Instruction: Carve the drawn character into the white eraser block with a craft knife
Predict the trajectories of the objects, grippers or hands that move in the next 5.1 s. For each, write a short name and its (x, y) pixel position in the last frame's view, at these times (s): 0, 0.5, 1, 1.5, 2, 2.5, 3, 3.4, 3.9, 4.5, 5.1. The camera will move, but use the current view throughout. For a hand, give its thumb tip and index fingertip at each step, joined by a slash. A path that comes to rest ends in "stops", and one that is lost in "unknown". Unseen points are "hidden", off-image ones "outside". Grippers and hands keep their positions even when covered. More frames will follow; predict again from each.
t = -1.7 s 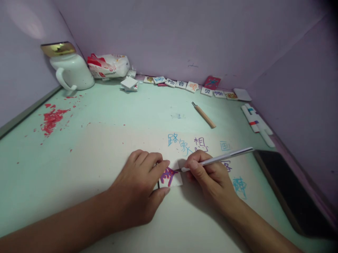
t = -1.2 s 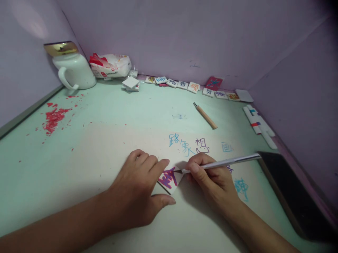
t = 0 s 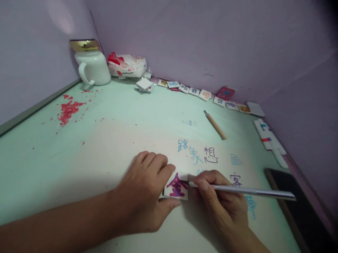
silver craft knife: (235, 190) (238, 193) (248, 203) (244, 210) (232, 213) (224, 214) (233, 213) (229, 185) (238, 201) (241, 206) (228, 185)
left hand: (175, 194)/(175, 178) (187, 220)/(176, 182) (165, 197)/(180, 181) (173, 201)/(176, 187) (178, 204)/(170, 189) (174, 200)/(169, 189) (173, 200)/(169, 190) (179, 208)/(170, 187) (179, 206)/(170, 188) (178, 204)/(171, 188) (179, 207)/(170, 188)
right hand: (197, 179)/(196, 190) (199, 180)/(195, 193) (203, 187)/(199, 200) (200, 194)/(197, 205) (194, 195)/(191, 204) (192, 198)/(189, 205) (192, 196)/(190, 206) (201, 182)/(197, 197) (196, 189)/(194, 200) (195, 192)/(193, 205) (202, 182)/(197, 199)

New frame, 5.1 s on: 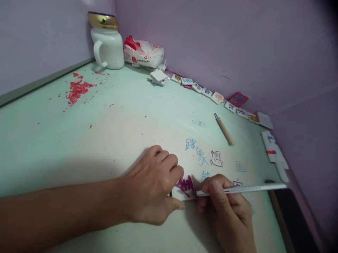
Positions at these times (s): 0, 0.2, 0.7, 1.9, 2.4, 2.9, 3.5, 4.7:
silver craft knife: (239, 190) (246, 191) (251, 221) (250, 184) (245, 184) (247, 190) (244, 202) (233, 181)
left hand: (182, 204)/(175, 184) (182, 202)/(176, 183) (178, 197)/(176, 184) (181, 197)/(181, 173) (175, 189)/(181, 177) (174, 188)/(180, 180) (176, 189)/(181, 181) (178, 192)/(180, 183)
right hand: (210, 183)/(202, 199) (215, 182)/(206, 196) (199, 194)/(196, 202) (226, 172)/(212, 181) (224, 171)/(209, 187) (208, 176)/(200, 191) (201, 184)/(198, 196) (204, 173)/(200, 191)

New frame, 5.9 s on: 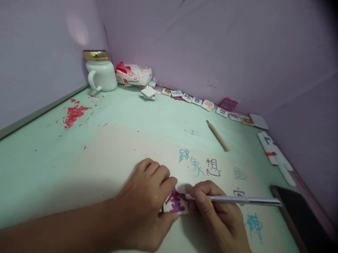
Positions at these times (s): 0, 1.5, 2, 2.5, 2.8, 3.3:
silver craft knife: (230, 200) (225, 180) (222, 180) (236, 196) (239, 201) (236, 194)
left hand: (173, 209)/(174, 199) (175, 210)/(174, 185) (177, 202)/(174, 183) (174, 218)/(175, 191) (174, 219)/(177, 191) (173, 216)/(177, 191)
right hand: (195, 189)/(193, 206) (204, 168)/(198, 157) (200, 172)/(194, 160) (210, 182)/(199, 193) (213, 189)/(202, 199) (211, 182)/(202, 199)

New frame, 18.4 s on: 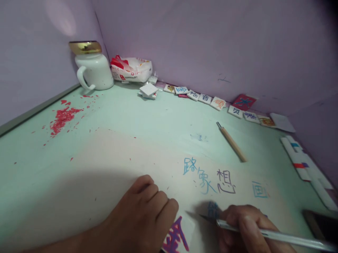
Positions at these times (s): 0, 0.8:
white eraser block with purple character: (175, 236) (171, 215)
left hand: (177, 233)/(165, 220) (178, 232)/(164, 199)

